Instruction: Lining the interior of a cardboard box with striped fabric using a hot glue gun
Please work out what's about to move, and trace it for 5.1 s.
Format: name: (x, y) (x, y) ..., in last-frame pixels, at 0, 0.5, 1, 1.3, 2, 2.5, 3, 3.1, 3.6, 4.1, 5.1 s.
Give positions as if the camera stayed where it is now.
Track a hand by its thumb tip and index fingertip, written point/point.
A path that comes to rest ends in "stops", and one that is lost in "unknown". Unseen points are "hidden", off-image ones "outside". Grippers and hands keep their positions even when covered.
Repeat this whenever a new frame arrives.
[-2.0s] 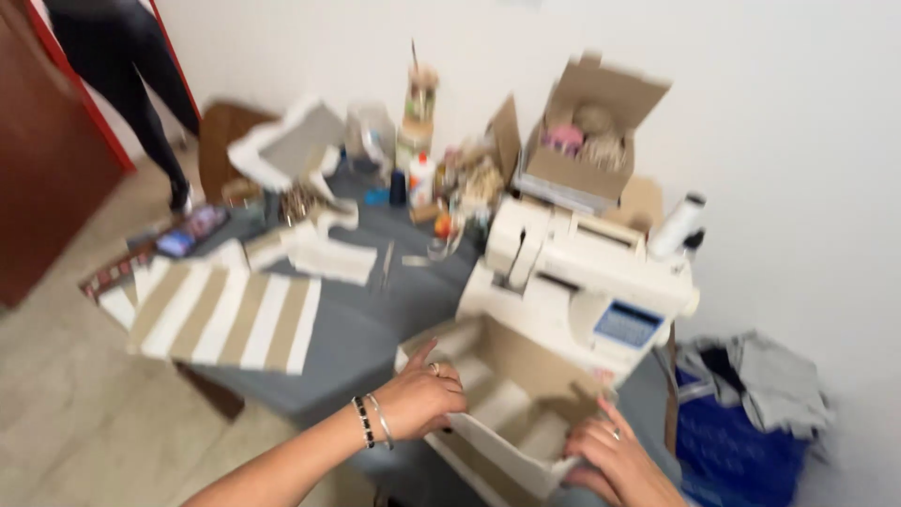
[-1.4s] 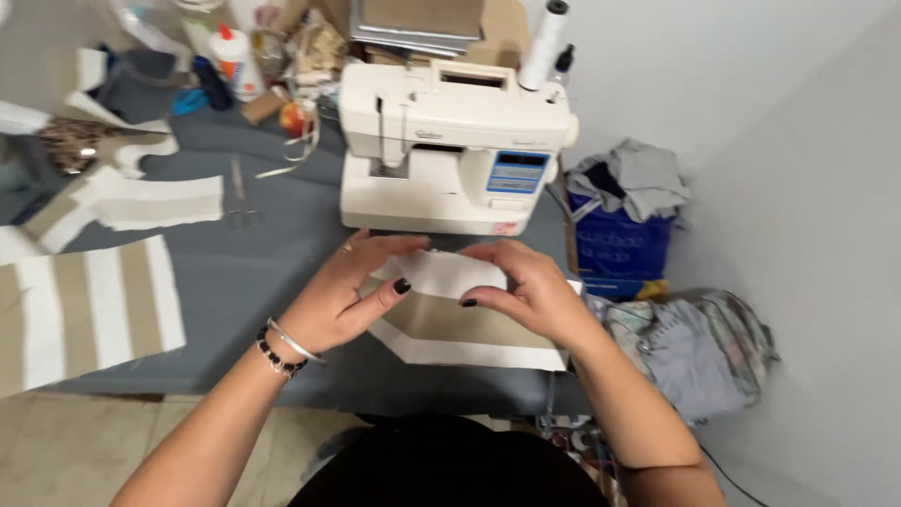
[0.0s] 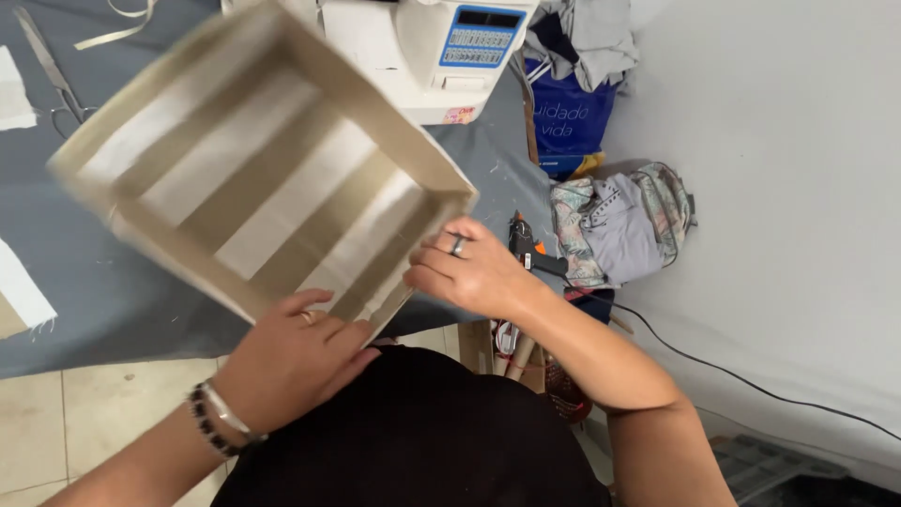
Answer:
striped fabric-covered cardboard box: (268, 183) (310, 203) (441, 169) (517, 158) (575, 169) (560, 156) (565, 151) (566, 151) (571, 150) (580, 148) (583, 155)
black and orange hot glue gun: (527, 249) (527, 249) (527, 249) (527, 249) (572, 253) hidden hidden hidden hidden hidden hidden
left hand: (379, 347)/(365, 332) (218, 193)/(153, 85) (429, 236)/(410, 78) (508, 224)/(522, 92) (576, 224)/(585, 128) (582, 201)/(578, 120) (576, 204)/(574, 111) (575, 206)/(574, 112) (570, 208)/(569, 115) (568, 208)/(564, 116) (567, 202)/(562, 131)
right hand: (407, 267)/(410, 271) (423, 264)/(421, 269) (522, 261)/(511, 250) (539, 269)/(544, 232) (559, 270)/(561, 282) (552, 267)/(557, 283) (546, 288)/(551, 300) (545, 290)/(550, 302) (546, 293)/(550, 303) (541, 305)/(544, 312) (537, 327)/(537, 330)

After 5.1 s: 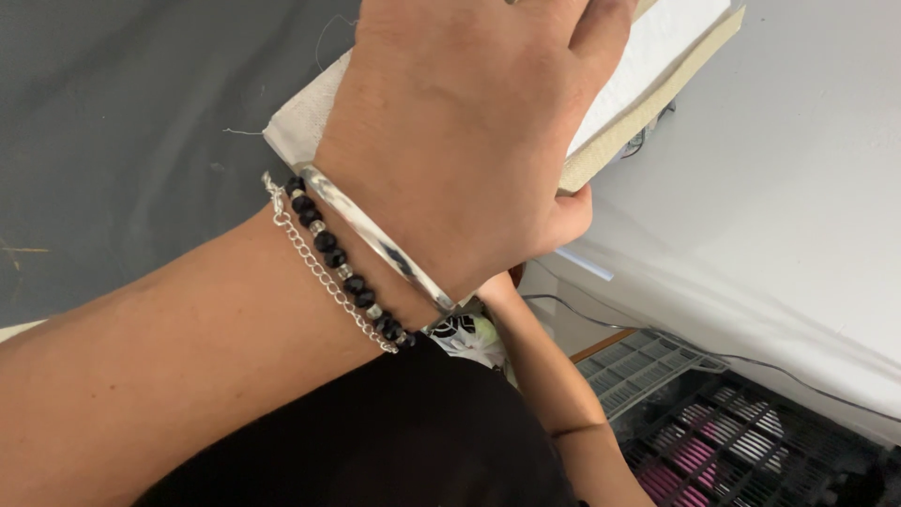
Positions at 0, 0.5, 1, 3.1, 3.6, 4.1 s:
striped fabric-covered cardboard box: (626, 77) (637, 80) (635, 95) (317, 106) hidden hidden
black and orange hot glue gun: hidden hidden hidden (498, 248) (459, 167) (452, 167)
left hand: (564, 170)/(595, 5) (558, 174)/(578, 29) (559, 172)/(571, 43) (134, 157)/(159, 111) unknown
right hand: (477, 262)/(477, 261) (473, 269)/(470, 266) (467, 278)/(462, 272) (508, 269)/(503, 256) (496, 207)/(484, 148) (397, 256)/(415, 221)

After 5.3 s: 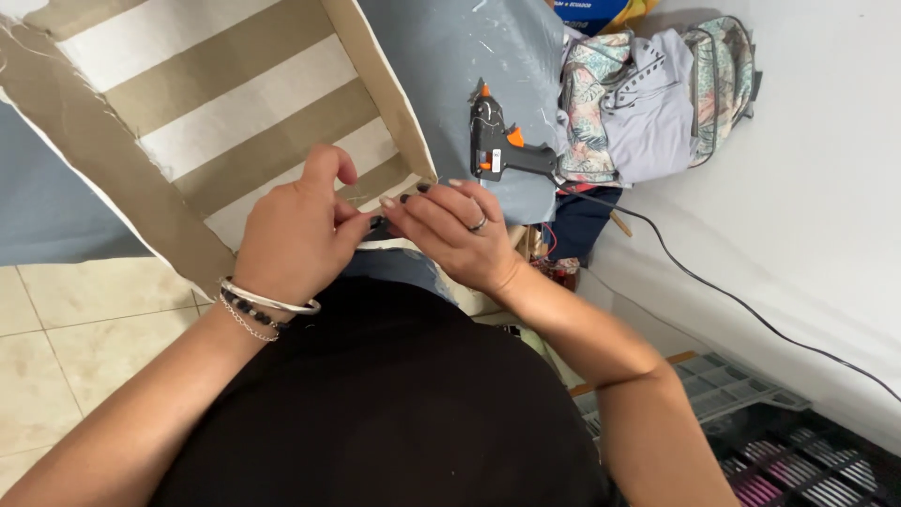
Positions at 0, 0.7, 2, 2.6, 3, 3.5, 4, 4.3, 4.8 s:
striped fabric-covered cardboard box: (232, 120) (210, 96) (245, 149) (234, 174) (224, 155) (210, 172) (168, 159) (178, 156) (183, 132)
left hand: (364, 221)/(346, 182) (366, 219)/(357, 161) (328, 246)/(319, 263) (288, 316)/(288, 289) (282, 286)/(259, 275) (236, 310)/(239, 297) (224, 322)/(208, 293) (214, 320)/(206, 323) (212, 306)/(203, 303)
right hand: (397, 212)/(387, 210) (375, 228)/(374, 214) (346, 288)/(333, 230) (323, 284)/(304, 276) (338, 272)/(282, 211) (267, 294)/(252, 289) (285, 322)/(241, 286) (233, 324)/(219, 318) (292, 297)/(248, 251)

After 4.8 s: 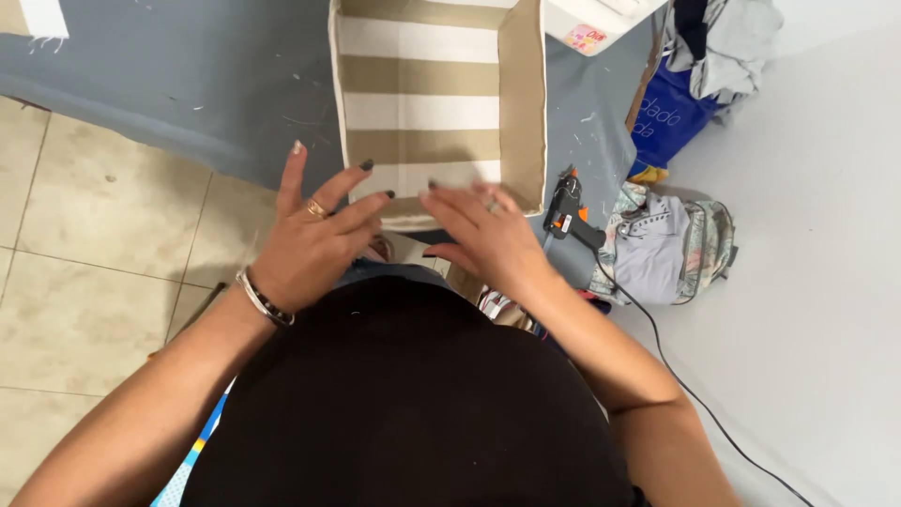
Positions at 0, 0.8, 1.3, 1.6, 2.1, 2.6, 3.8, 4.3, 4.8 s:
striped fabric-covered cardboard box: (436, 106) (438, 106) (432, 106) (436, 105) (425, 97) (423, 104) (420, 119) stops
left hand: (387, 227)/(377, 224) (420, 226)/(423, 215) (404, 223)/(407, 220) (405, 210)/(422, 181) (436, 228)/(431, 215) (460, 224)/(460, 218) (463, 221)/(467, 205) (460, 225)/(459, 219) (464, 226)/(459, 220)
right hand: (422, 252)/(420, 201) (443, 230)/(438, 219) (447, 235)/(451, 201) (466, 233)/(467, 217) (470, 240)/(478, 186) (487, 219)/(486, 211) (497, 240)/(507, 234) (505, 237)/(508, 243) (505, 225)/(504, 223)

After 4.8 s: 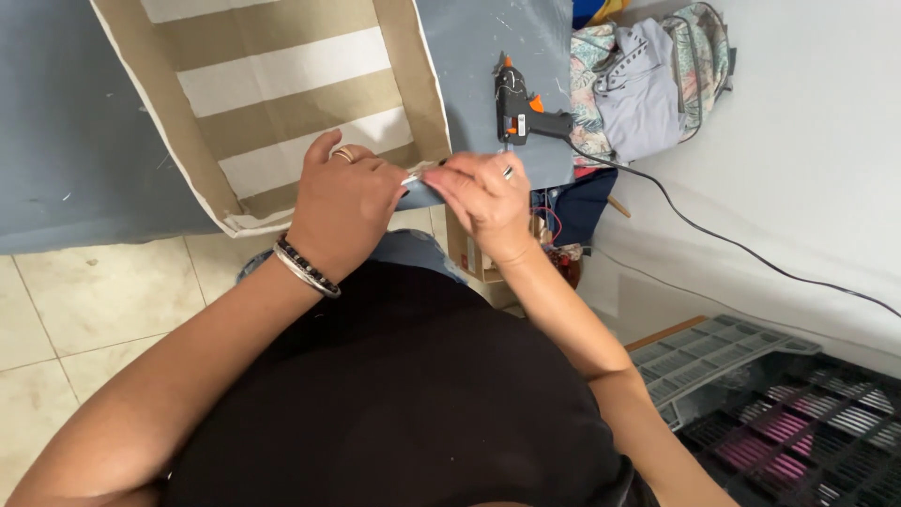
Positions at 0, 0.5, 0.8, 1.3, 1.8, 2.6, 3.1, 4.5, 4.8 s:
striped fabric-covered cardboard box: (277, 96) (273, 95) (283, 91) (285, 81) (292, 69) (314, 47) (305, 74) (297, 81) (293, 81)
left hand: (400, 187)/(393, 182) (408, 150)/(396, 171) (307, 45)/(296, 72) (276, 183)/(250, 186) (310, 182)/(302, 186) (380, 189)/(383, 160) (365, 207)/(367, 194) (266, 212)/(281, 187) (356, 214)/(361, 203)
right hand: (433, 176)/(431, 173) (457, 52)/(463, 52) (495, 90)/(491, 87) (380, 177)/(378, 186) (466, 125)/(460, 120) (486, 150)/(489, 151) (457, 201)/(444, 186) outside (433, 169)/(432, 145)

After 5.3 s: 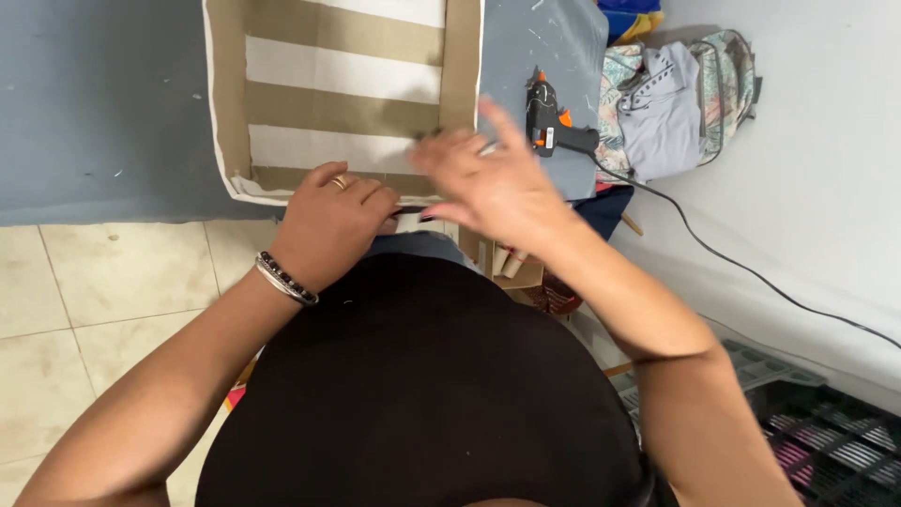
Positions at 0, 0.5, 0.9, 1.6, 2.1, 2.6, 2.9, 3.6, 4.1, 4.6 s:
striped fabric-covered cardboard box: (342, 92) (325, 46) (330, 30) (266, 48) (326, 82) (257, 88) (252, 71) (261, 123) (257, 148) (274, 170)
left hand: (394, 212)/(389, 201) (412, 47)/(381, 90) outside/(412, 11) (64, 102)/(92, 69) (306, 231)/(337, 221) (274, 266)/(276, 196) (375, 193)/(353, 146) (244, 101)/outside (356, 233)/(377, 185) (225, 335)/(64, 201)
right hand: (428, 193)/(424, 157) (513, 198)/(485, 185) (507, 182)/(486, 172) outside (485, 50)/(471, 60) (656, 9)/(645, 21) outside (397, 134)/(360, 78) (418, 154)/(400, 157) (576, 102)/(570, 107)

